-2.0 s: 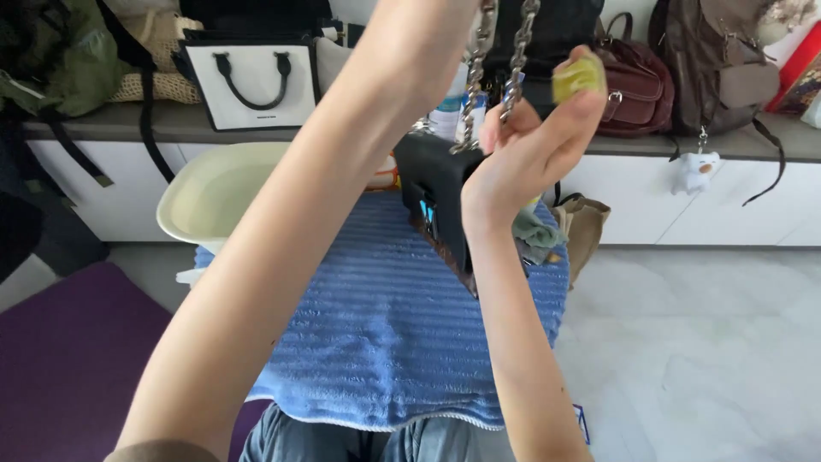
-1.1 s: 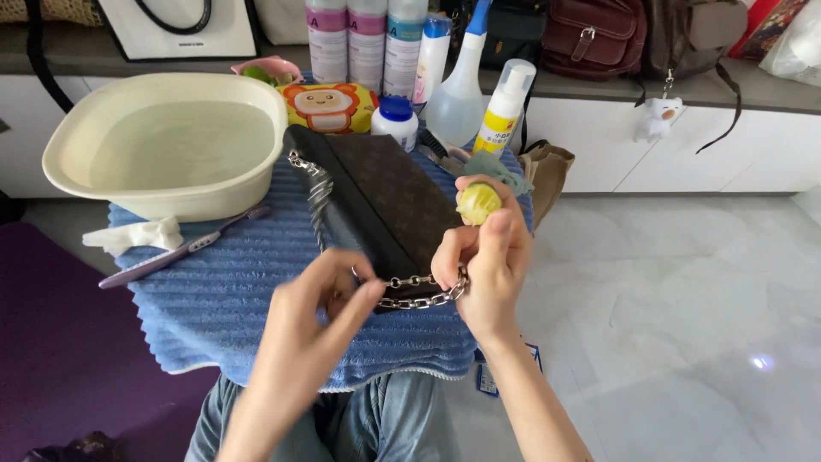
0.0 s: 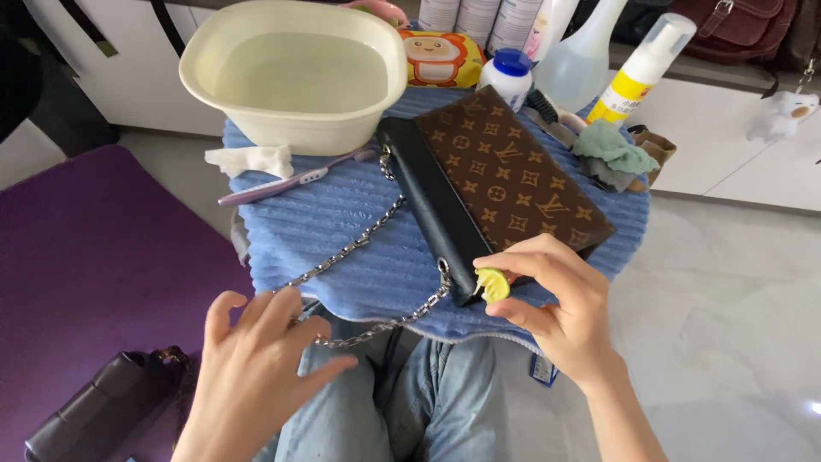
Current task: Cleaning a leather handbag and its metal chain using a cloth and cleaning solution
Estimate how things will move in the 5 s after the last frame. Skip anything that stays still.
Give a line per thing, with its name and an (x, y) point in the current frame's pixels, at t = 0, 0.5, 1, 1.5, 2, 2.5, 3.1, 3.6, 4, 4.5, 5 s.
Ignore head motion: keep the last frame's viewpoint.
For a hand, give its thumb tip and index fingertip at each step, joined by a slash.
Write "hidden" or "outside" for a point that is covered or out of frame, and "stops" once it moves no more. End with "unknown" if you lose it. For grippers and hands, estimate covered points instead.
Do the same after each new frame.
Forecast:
black and brown monogram handbag with chain: (490, 193) (487, 184) (473, 185) (476, 179) (497, 165) (506, 162) (509, 201) (511, 179) (511, 191) (512, 191) (517, 178)
lime wedge: (493, 285) (447, 275) (390, 282) (385, 259) hidden hidden (437, 197) (414, 223) (405, 229) (399, 233) (414, 215)
left hand: (347, 363)/(318, 345) (279, 313)/(293, 343) (320, 262)/(305, 304) (368, 236)/(342, 285) (417, 203)/(376, 259) (421, 183)/(377, 238) (443, 166)/(400, 225) (423, 155)/(378, 207) (430, 167)/(395, 222) (419, 174)/(374, 234) (431, 185)/(396, 245)
right hand: (493, 309)/(483, 266) (441, 299)/(436, 258) (367, 300)/(383, 269) (366, 290)/(377, 250) (383, 248)/(399, 227) (389, 242)/(407, 224) (411, 219)/(422, 213) (405, 246)/(421, 233) (401, 250)/(411, 214) (395, 238)/(400, 223) (407, 225)/(407, 217)

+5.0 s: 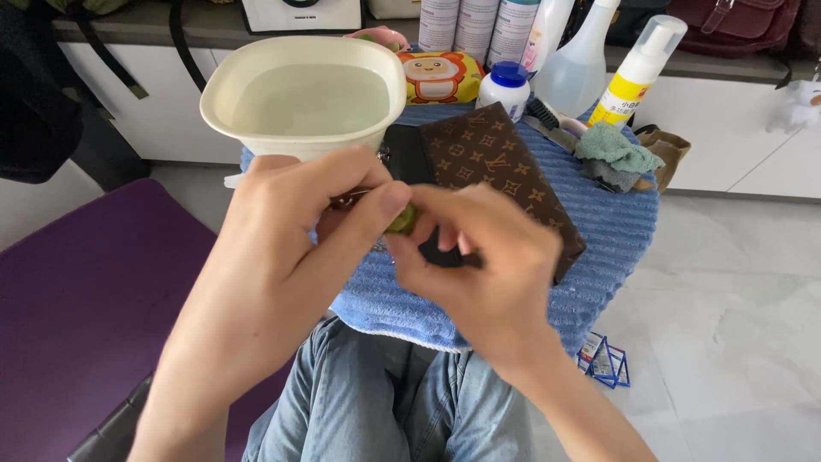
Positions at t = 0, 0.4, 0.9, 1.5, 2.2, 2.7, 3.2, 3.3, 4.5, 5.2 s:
black and brown monogram handbag with chain: (482, 177) (485, 191) (496, 189) (505, 191) (522, 169) (527, 172) (564, 181) (590, 164) (636, 135) (601, 137)
lime wedge: (402, 219) (386, 254) (425, 251) (408, 256) (405, 230) (399, 232) (441, 250) (471, 227) (765, 118) (779, 115)
left hand: (404, 188)/(376, 245) (406, 185)/(375, 242) (384, 195)/(368, 253) (391, 190)/(375, 244) (415, 181)/(407, 230) (391, 165)/(385, 223) (395, 140)/(390, 213) (413, 120)/(405, 196) (637, 217)/(607, 240) (638, 212)/(629, 225)
right hand: (397, 230)/(394, 221) (383, 259)/(402, 253) (424, 254)/(424, 241) (399, 263)/(406, 238) (397, 238)/(420, 240) (387, 240)/(398, 216) (438, 249)/(437, 227) (463, 224)/(459, 206) (780, 121)/(753, 102) (778, 118)/(783, 87)

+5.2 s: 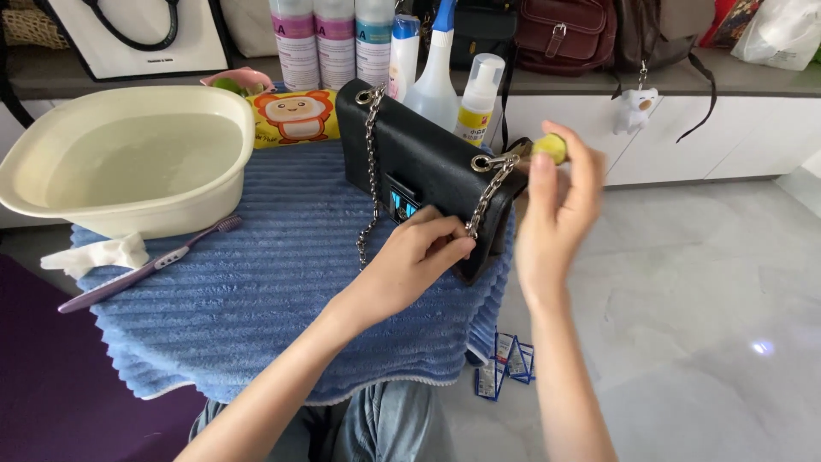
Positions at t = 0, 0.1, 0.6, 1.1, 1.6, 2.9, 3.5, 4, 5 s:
lime wedge: (549, 149) (555, 167) (504, 196) (505, 220) (511, 217) (517, 233) (517, 235) (499, 254) (522, 185)
left hand: (470, 240)/(471, 251) (473, 250)/(471, 250) (490, 274)/(489, 268) (489, 278)/(487, 272) (489, 278)/(488, 276) (485, 283)/(488, 280) (486, 285)/(489, 283) (486, 288)/(490, 283) (483, 285)/(481, 288)
right hand: (546, 152)/(549, 124) (566, 162)/(564, 138) (517, 201)/(502, 176) (515, 232)/(508, 214) (521, 227)/(510, 205) (532, 237)/(535, 234) (532, 232)/(535, 235) (516, 259)/(517, 254) (551, 175)/(537, 184)

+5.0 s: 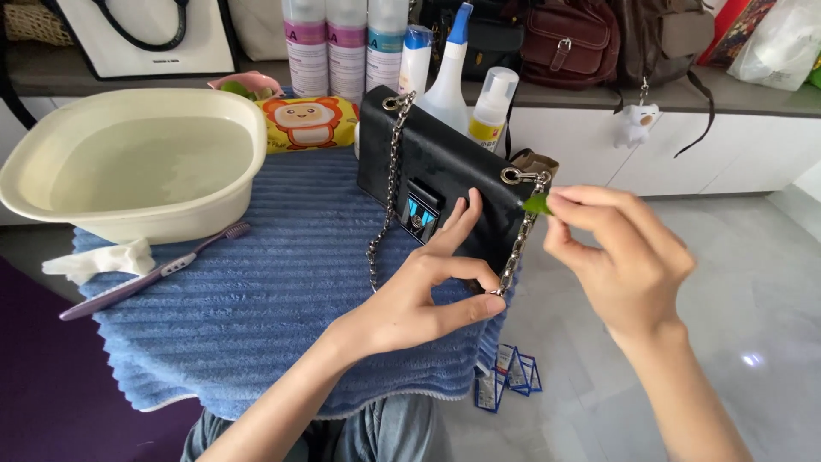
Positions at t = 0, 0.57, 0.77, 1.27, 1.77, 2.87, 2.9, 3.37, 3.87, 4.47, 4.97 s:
black and brown monogram handbag with chain: (446, 180) (453, 181) (455, 185) (455, 181) (452, 182) (448, 192) (446, 192) (445, 191) (411, 181) (382, 193) (376, 186)
lime wedge: (538, 204) (553, 210) (526, 236) (535, 217) (529, 245) (522, 158) (522, 158) (551, 146) (551, 114) (509, 105) (401, 128)
left hand: (498, 305)/(496, 307) (498, 306)/(495, 304) (496, 305)/(494, 303) (498, 306)/(495, 307) (498, 308)/(495, 310) (488, 332)/(469, 328) (484, 334)/(467, 328) (374, 115)/(359, 104) (318, 173)/(304, 112) (325, 251)/(277, 204) (334, 213)/(326, 184)
right hand: (568, 195)/(554, 204) (567, 212)/(569, 215) (539, 248)/(543, 243) (564, 212)/(555, 223) (555, 232)/(556, 236) (535, 159)/(544, 160) (531, 159)/(541, 161) (560, 152)/(566, 156) (556, 121)/(555, 123) (516, 108)/(527, 113) (417, 127)/(419, 135)

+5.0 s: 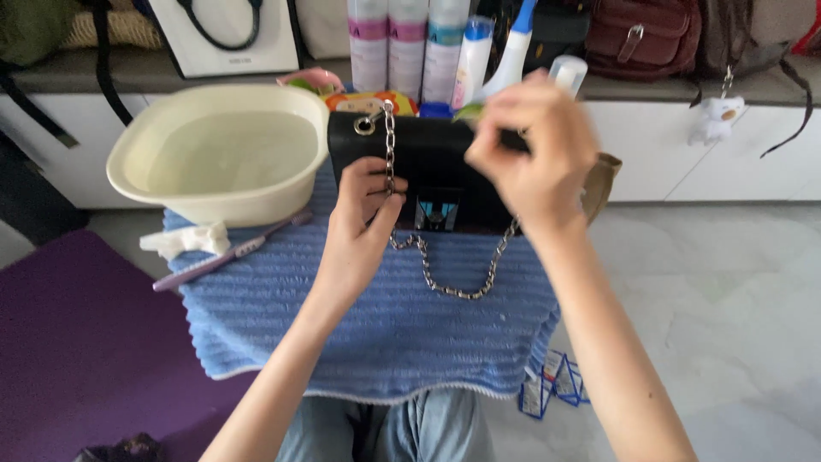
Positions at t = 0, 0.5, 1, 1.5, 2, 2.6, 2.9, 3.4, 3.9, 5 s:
black and brown monogram handbag with chain: (439, 173) (441, 172) (435, 166) (437, 165) (439, 159) (439, 158) (439, 157) (437, 164) (438, 162) (414, 175)
lime wedge: (471, 113) (393, 129) (391, 133) (381, 141) (366, 174) (367, 180) (364, 169) (397, 122) (370, 159) (338, 53)
left hand: (397, 199)/(389, 171) (374, 180)/(382, 208) (380, 186)/(388, 211) (371, 182)/(378, 214) (365, 192)/(392, 205) (365, 197)/(388, 208) (363, 196)/(385, 208) (361, 194)/(378, 215) (360, 193)/(388, 202) (382, 223)/(383, 225)
right hand: (487, 113)/(489, 120) (406, 119)/(398, 119) (409, 134)/(383, 139) (390, 141)/(381, 136) (372, 170)/(377, 173) (371, 178)/(380, 180) (372, 166)/(375, 169) (404, 127)/(404, 132) (377, 161)/(378, 167) (340, 42)/(333, 46)

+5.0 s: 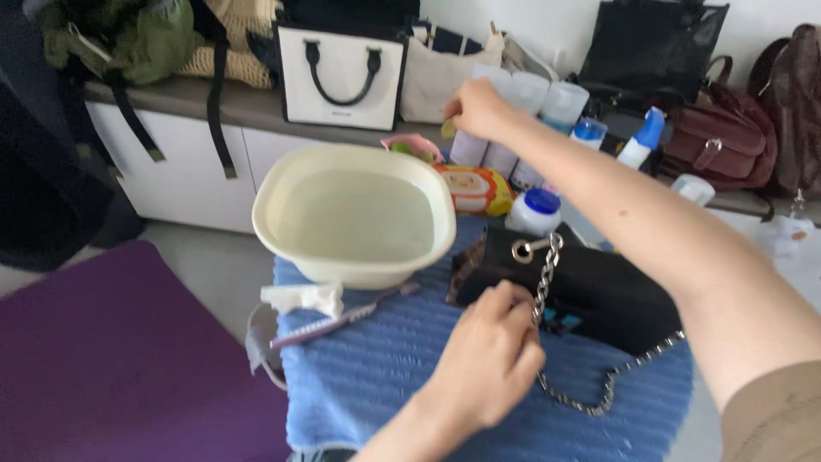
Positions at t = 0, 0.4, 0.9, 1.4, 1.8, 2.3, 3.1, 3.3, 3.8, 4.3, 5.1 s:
black and brown monogram handbag with chain: (577, 293) (594, 290) (596, 286) (600, 291) (598, 284) (604, 286) (604, 291) (604, 292) (602, 289) (597, 283) (581, 277)
small green cloth: hidden hidden hidden outside (535, 230) (538, 259) (531, 256) (521, 249) (527, 262) (597, 226) (565, 215)
left hand: (535, 337)/(528, 336) (535, 337)/(530, 339) (537, 320)/(537, 329) (540, 315)/(530, 336) (531, 303)/(530, 324) (525, 299)/(519, 340) (521, 322)/(526, 332) (523, 323)/(553, 317) (488, 282)/(502, 280) (553, 216)/(574, 195) (534, 207)/(538, 198)
right hand: (454, 120)/(445, 121) (505, 126)/(493, 129) (676, 313)/(667, 279) outside (569, 242)/(540, 224) (556, 277)/(527, 266) (579, 273)/(533, 252) (589, 278)/(522, 249) (540, 262)/(532, 272) (574, 225)/(600, 237) (543, 225)/(586, 217)

